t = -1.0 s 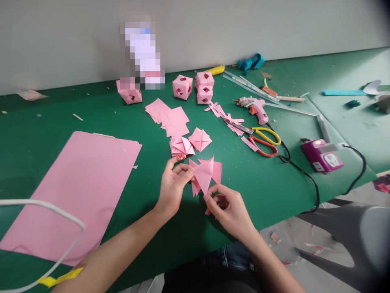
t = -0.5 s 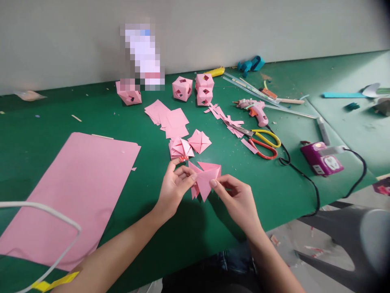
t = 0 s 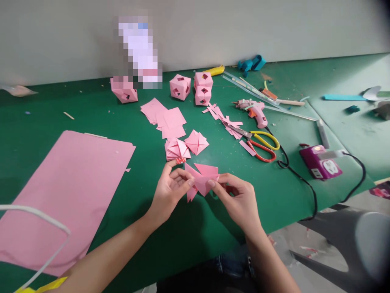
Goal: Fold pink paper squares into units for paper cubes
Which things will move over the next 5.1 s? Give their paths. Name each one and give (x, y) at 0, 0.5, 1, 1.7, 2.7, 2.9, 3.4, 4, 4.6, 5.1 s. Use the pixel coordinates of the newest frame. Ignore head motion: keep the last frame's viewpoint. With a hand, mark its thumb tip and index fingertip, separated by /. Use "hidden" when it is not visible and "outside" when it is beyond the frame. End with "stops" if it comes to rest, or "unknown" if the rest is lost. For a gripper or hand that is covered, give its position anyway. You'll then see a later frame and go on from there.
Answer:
pink origami paper square: (203, 183) (204, 182) (206, 184) (207, 188) (203, 198) (202, 193) (196, 196) (200, 202) (193, 191) (187, 184)
left hand: (193, 178)/(182, 164) (193, 181)/(184, 167) (194, 182)/(185, 169) (197, 185)/(193, 176) (202, 198)/(201, 189) (199, 192)/(196, 182) (192, 181)/(185, 170) (196, 186)/(188, 177) (184, 175)/(172, 166) (193, 180)/(177, 163)
right hand: (209, 182)/(210, 189) (211, 178)/(209, 183) (215, 176)/(213, 179) (219, 176)/(219, 183) (213, 179)/(216, 192) (207, 180)/(207, 185) (200, 192)/(202, 196) (201, 191)/(200, 194) (207, 193)/(205, 194) (206, 191)/(206, 194)

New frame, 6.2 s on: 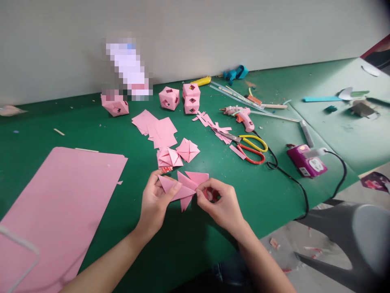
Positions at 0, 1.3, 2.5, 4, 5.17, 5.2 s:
pink origami paper square: (177, 189) (179, 194) (177, 192) (207, 178) (175, 184) (176, 185)
left hand: (179, 184)/(169, 172) (188, 193)/(179, 177) (182, 187)/(172, 174) (178, 185)/(172, 175) (179, 185)/(170, 170) (180, 185)/(170, 171)
right hand: (199, 193)/(197, 196) (193, 197)/(192, 201) (196, 193)/(196, 196) (215, 165)/(215, 171) (180, 197)/(188, 188) (180, 196)/(188, 188)

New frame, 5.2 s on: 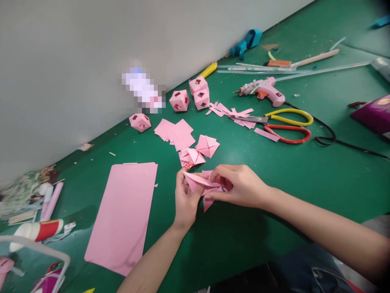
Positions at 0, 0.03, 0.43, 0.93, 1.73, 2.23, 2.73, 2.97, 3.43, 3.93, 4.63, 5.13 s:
pink origami paper square: (200, 181) (201, 182) (204, 181) (205, 184) (204, 183) (209, 187) (208, 182) (207, 182) (207, 183) (207, 183) (207, 184) (208, 179)
right hand: (207, 194)/(214, 184) (207, 193)/(214, 184) (213, 175)/(215, 175) (213, 179)/(209, 175) (215, 176)/(207, 175) (213, 182)/(212, 181) (212, 180)/(214, 183) (212, 181)/(215, 185) (212, 180)/(215, 186) (212, 182)/(217, 187) (212, 182)/(217, 188) (214, 177)/(218, 183)

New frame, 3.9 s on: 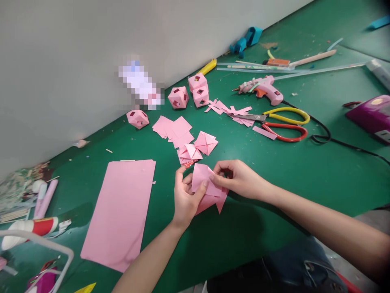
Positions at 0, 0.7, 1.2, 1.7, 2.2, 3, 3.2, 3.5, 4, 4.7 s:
right hand: (210, 179)/(215, 184) (210, 179)/(215, 184) (212, 174)/(217, 180) (209, 174)/(214, 181) (210, 174)/(213, 180) (209, 174)/(212, 180) (210, 175)/(212, 181) (209, 175)/(212, 182) (207, 177)/(208, 179) (211, 172)/(213, 178)

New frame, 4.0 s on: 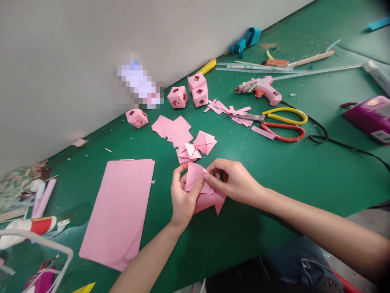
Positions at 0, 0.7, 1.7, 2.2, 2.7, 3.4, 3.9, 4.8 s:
pink origami paper square: (197, 178) (200, 179) (198, 179) (198, 180) (195, 179) (199, 179) (197, 173) (195, 168)
right hand: (206, 176)/(207, 179) (210, 171)/(211, 177) (205, 171)/(211, 179) (203, 173)/(210, 180) (203, 173)/(211, 181) (210, 172)/(215, 179) (213, 176)/(222, 182) (206, 176)/(215, 184)

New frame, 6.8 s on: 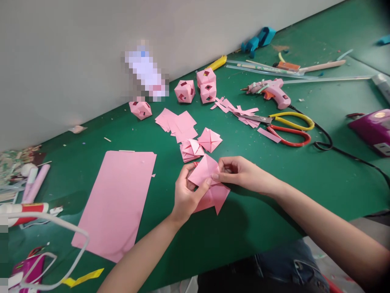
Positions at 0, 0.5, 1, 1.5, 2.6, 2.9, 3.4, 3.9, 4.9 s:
left hand: (212, 178)/(201, 165) (211, 178)/(199, 164) (208, 177)/(198, 163) (208, 176)/(198, 162) (202, 173)/(192, 161) (201, 173)/(190, 160) (201, 172)/(190, 160) (200, 171)/(189, 160) (207, 178)/(194, 163)
right hand: (211, 178)/(223, 178) (209, 179)/(222, 179) (209, 179)/(224, 179) (209, 179)/(223, 179) (209, 181)/(218, 184) (209, 178)/(217, 184) (211, 179)/(216, 184) (211, 174)/(217, 182) (208, 176)/(215, 180)

